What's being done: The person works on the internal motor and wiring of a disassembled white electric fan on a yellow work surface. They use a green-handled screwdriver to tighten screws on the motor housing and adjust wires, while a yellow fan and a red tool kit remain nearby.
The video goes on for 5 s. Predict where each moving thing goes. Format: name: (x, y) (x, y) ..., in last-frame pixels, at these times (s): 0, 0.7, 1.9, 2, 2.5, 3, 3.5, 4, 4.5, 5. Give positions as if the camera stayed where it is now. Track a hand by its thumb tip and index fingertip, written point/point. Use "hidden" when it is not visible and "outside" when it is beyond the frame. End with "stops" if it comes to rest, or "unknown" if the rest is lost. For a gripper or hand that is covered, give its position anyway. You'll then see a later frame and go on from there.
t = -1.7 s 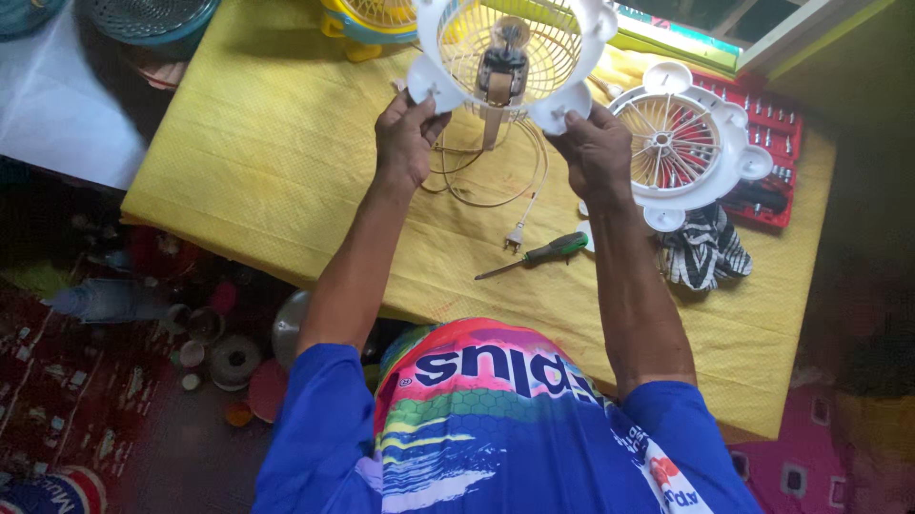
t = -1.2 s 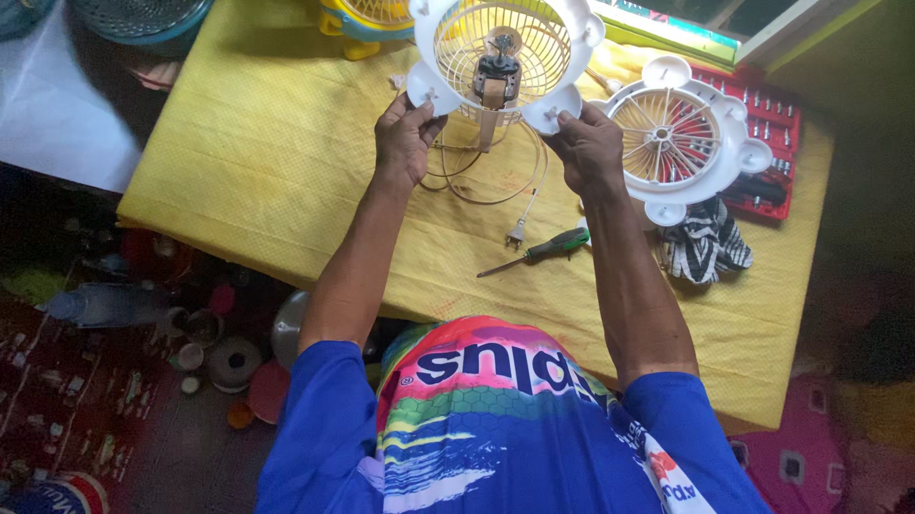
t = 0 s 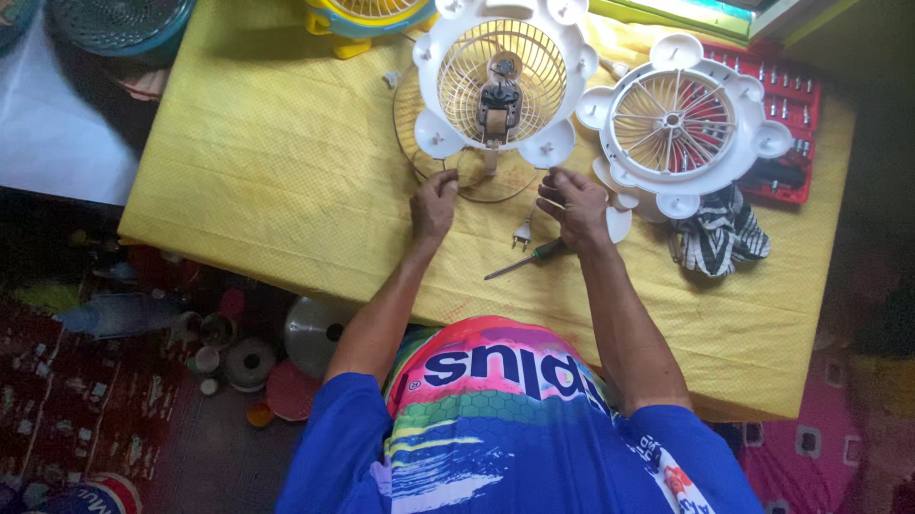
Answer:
left hand: (453, 182)/(453, 171) (451, 187)/(449, 178) (471, 210)/(468, 191) (469, 200)/(467, 182) (457, 183)/(451, 165) (458, 198)/(452, 176) (455, 169)/(456, 140) (443, 190)/(449, 181) (466, 142)/(466, 133) (474, 141)/(471, 142)
right hand: (558, 175)/(551, 172) (517, 202)/(510, 196) (559, 189)/(556, 183) (562, 192)/(559, 186) (519, 194)/(512, 187) (514, 203)/(508, 196) (514, 202)/(508, 194) (510, 206)/(505, 199) (509, 206)/(505, 199) (507, 199)/(503, 191)

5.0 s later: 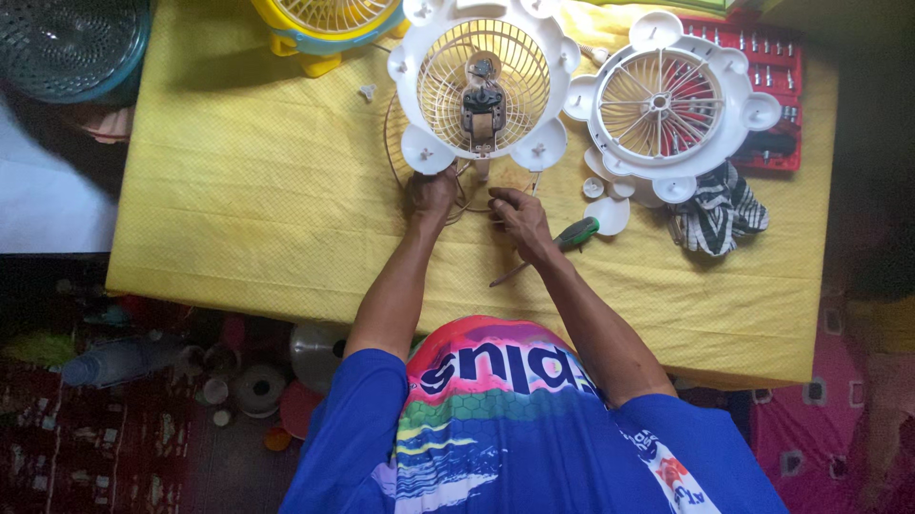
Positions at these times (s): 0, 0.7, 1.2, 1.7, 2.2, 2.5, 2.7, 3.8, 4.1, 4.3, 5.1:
left hand: (454, 146)/(452, 147) (454, 157)/(448, 150) (450, 156)/(449, 163) (478, 181)/(482, 184) (479, 182)/(485, 194) (477, 179)/(486, 185) (479, 174)/(487, 183) (452, 142)/(451, 121) (457, 140)/(452, 119) (458, 140)/(453, 119) (459, 129)/(456, 104)
right hand: (496, 201)/(491, 191) (487, 208)/(483, 190) (489, 215)/(487, 198) (487, 193)/(484, 179) (489, 190)/(487, 182) (490, 187)/(487, 180) (492, 180)/(490, 172) (474, 108)/(474, 106) (474, 115)/(474, 113) (473, 117)/(473, 115) (489, 89)/(489, 87)

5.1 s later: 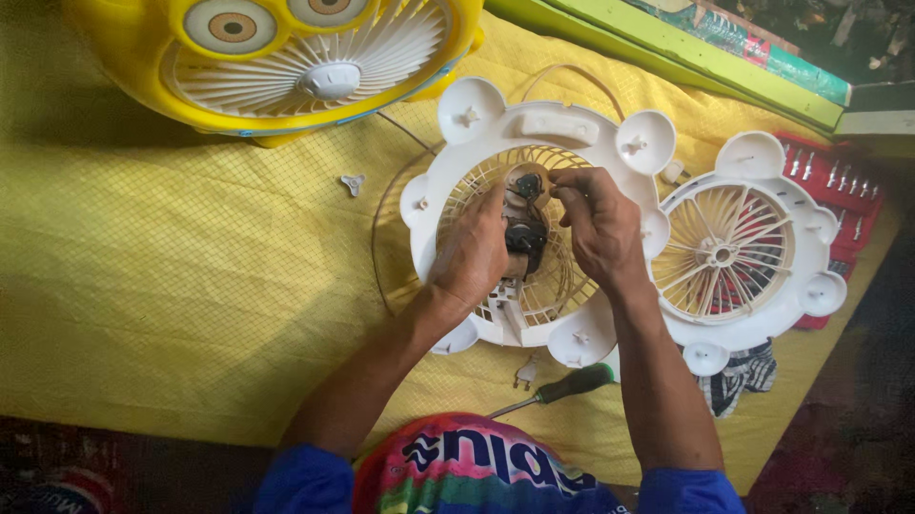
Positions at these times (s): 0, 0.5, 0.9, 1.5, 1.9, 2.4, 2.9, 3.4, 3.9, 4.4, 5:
left hand: (502, 223)/(502, 176) (507, 193)/(515, 163) (514, 195)/(532, 156) (511, 190)/(531, 155) (510, 221)/(544, 174) (513, 225)/(535, 170) (516, 226)/(539, 179) (525, 246)/(536, 179) (517, 240)/(527, 184) (522, 240)/(520, 194) (527, 241)/(523, 198)
right hand: (561, 191)/(561, 181) (562, 220)/(564, 208) (576, 217)/(576, 200) (573, 215)/(580, 205) (574, 220)/(578, 206) (568, 218)/(573, 205) (568, 217)/(574, 205) (573, 192)/(573, 183) (560, 186)/(560, 176) (541, 185)/(535, 176) (539, 187)/(535, 179)

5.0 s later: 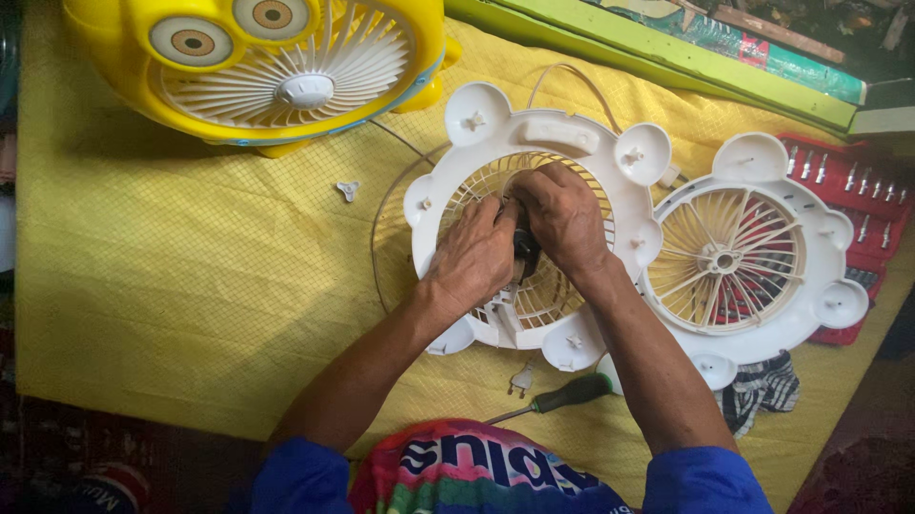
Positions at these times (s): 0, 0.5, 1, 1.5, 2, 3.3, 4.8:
left hand: (510, 247)/(507, 204) (494, 230)/(477, 162) (497, 237)/(482, 171) (500, 240)/(483, 174) (498, 238)/(483, 174) (495, 230)/(497, 186) (518, 256)/(522, 208)
right hand: (521, 194)/(517, 187) (516, 199)/(517, 189) (518, 202)/(518, 194) (518, 203)/(516, 192) (519, 206)/(515, 192) (519, 209)/(525, 189) (652, 297)/(660, 278)

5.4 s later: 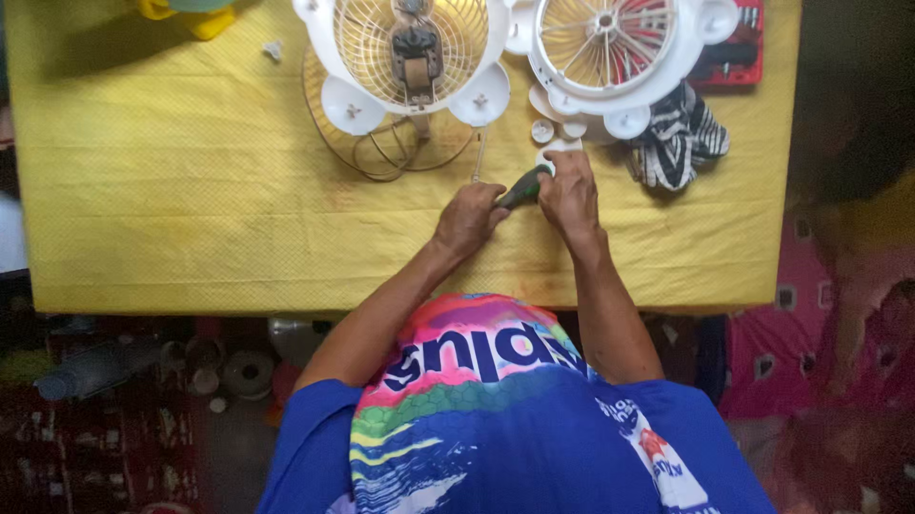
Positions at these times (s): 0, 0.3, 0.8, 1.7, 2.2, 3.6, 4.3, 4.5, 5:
green-handled screwdriver: (515, 196) (514, 199) (422, 87) outside outside outside outside stops
left hand: (506, 215)/(503, 191) (507, 223)/(501, 199) (431, 136)/(414, 92) outside outside outside outside outside outside
right hand: (544, 175)/(548, 155) (536, 182)/(537, 167) (526, 122)/(526, 105) (410, 34)/(401, 9) (402, 37)/(395, 12) (405, 30)/(397, 1) stops

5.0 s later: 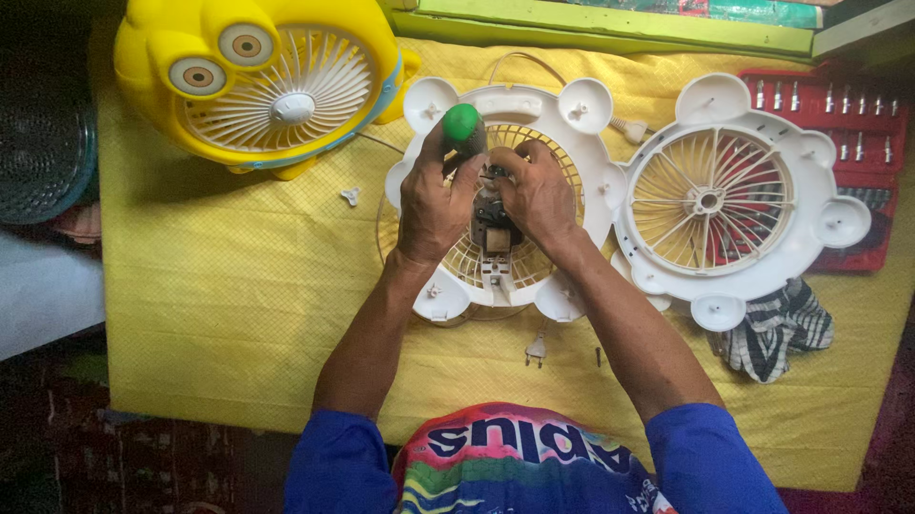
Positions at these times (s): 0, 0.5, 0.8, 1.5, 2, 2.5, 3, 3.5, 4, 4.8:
green-handled screwdriver: (465, 133) (486, 133) (458, 141) (482, 149) (476, 141) (464, 145) (470, 144) (479, 147) (477, 146) (471, 152)
left hand: (483, 157)/(458, 114) (493, 162)/(475, 113) (474, 168)/(465, 119) (492, 176)/(475, 126) (473, 169)/(466, 125) (466, 167)/(463, 125) (473, 165)/(467, 134) (483, 172)/(464, 140) (484, 166)/(474, 133) (481, 165)/(474, 134)
right hand: (497, 182)/(492, 157) (494, 180)/(491, 155) (494, 182)/(490, 155) (495, 181)/(495, 159) (503, 172)/(503, 149) (471, 167)/(462, 118) (469, 173)/(459, 129) (456, 174)/(466, 128) (451, 173)/(458, 130) (464, 175)/(437, 131)

